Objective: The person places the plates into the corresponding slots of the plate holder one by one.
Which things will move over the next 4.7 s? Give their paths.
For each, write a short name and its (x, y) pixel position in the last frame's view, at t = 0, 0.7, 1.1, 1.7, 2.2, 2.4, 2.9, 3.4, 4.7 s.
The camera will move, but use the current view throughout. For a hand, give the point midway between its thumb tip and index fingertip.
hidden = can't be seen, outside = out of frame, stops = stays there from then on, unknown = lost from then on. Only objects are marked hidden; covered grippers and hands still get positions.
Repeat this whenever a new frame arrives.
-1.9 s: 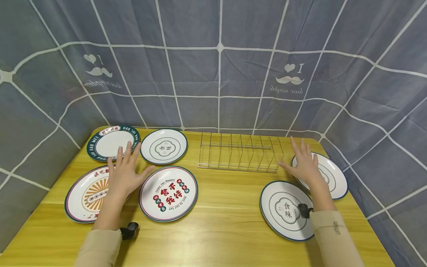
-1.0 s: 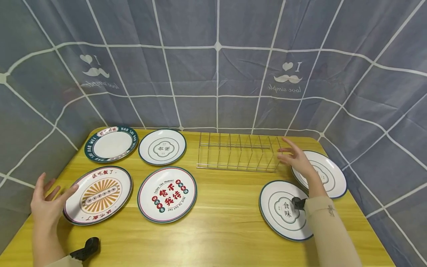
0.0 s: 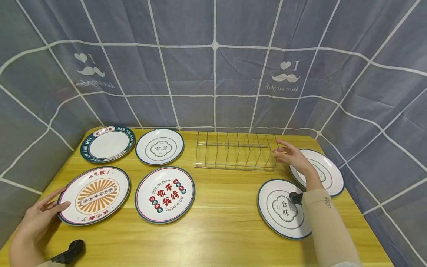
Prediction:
plate with orange sunburst: (95, 196) (94, 189) (93, 185) (129, 153) (178, 132) (198, 130) (237, 132) (256, 130) (264, 141)

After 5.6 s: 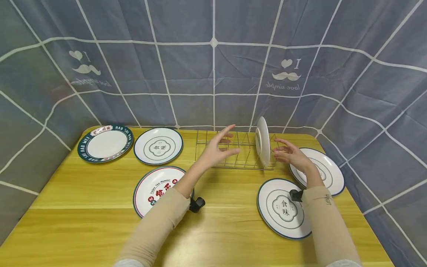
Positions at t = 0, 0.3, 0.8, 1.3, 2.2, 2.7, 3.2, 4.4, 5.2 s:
plate with red characters: (159, 189) (159, 189) (159, 189) (159, 189) (165, 194) (166, 193) (164, 183) (224, 129) (250, 130)
left hand: (235, 137) (206, 146) (163, 165) (135, 179) (142, 192) (142, 186) (138, 174) (208, 123) (251, 124)

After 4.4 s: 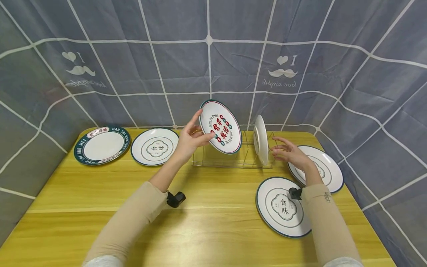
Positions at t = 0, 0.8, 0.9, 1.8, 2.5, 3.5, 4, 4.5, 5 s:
plate with red characters: (221, 128) (248, 128) (249, 129) (251, 139) stops
left hand: (205, 122) (248, 122) (251, 124) (256, 135) (231, 134) (144, 144) (130, 151) (137, 153) (137, 155)

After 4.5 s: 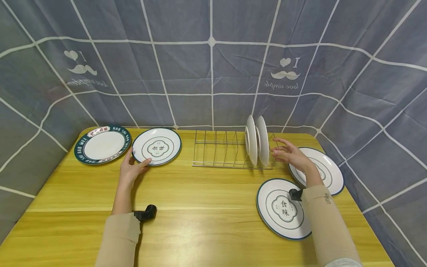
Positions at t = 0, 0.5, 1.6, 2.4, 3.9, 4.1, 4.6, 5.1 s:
white plate with flower emblem: (157, 147) (156, 147) (161, 144) (175, 118) (241, 136) (241, 139) stops
left hand: (137, 153) (138, 155) (143, 143) (159, 122) (245, 135) (245, 138) (245, 137) (240, 136)

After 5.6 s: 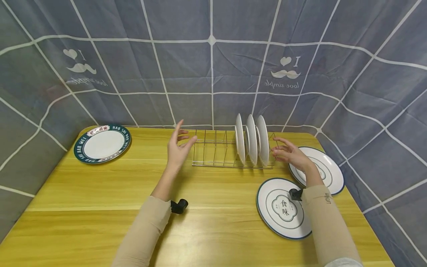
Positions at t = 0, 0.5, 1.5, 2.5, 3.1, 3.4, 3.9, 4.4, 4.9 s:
plate with wide teal rim: (103, 145) (103, 145) (103, 144) (104, 147) (106, 145) (120, 138) (146, 125) (180, 118) (211, 122)
left hand: (187, 128) (125, 142) (84, 153) (85, 158) (86, 152) (99, 143) (125, 128) (163, 119) (198, 121)

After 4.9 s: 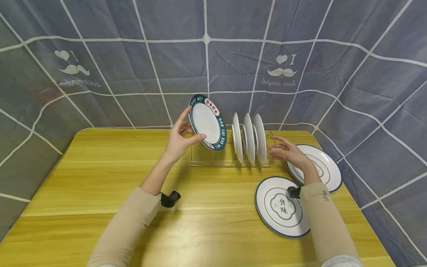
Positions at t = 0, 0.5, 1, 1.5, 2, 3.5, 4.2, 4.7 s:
plate with wide teal rim: (207, 122) (221, 128) (227, 133) (227, 138) stops
left hand: (195, 121) (216, 125) (229, 131) (231, 136) (231, 137) (248, 191) (257, 200) (257, 192)
right hand: (270, 143) (270, 143) (270, 143) (270, 143) (270, 143) (312, 195) (300, 209) (300, 202)

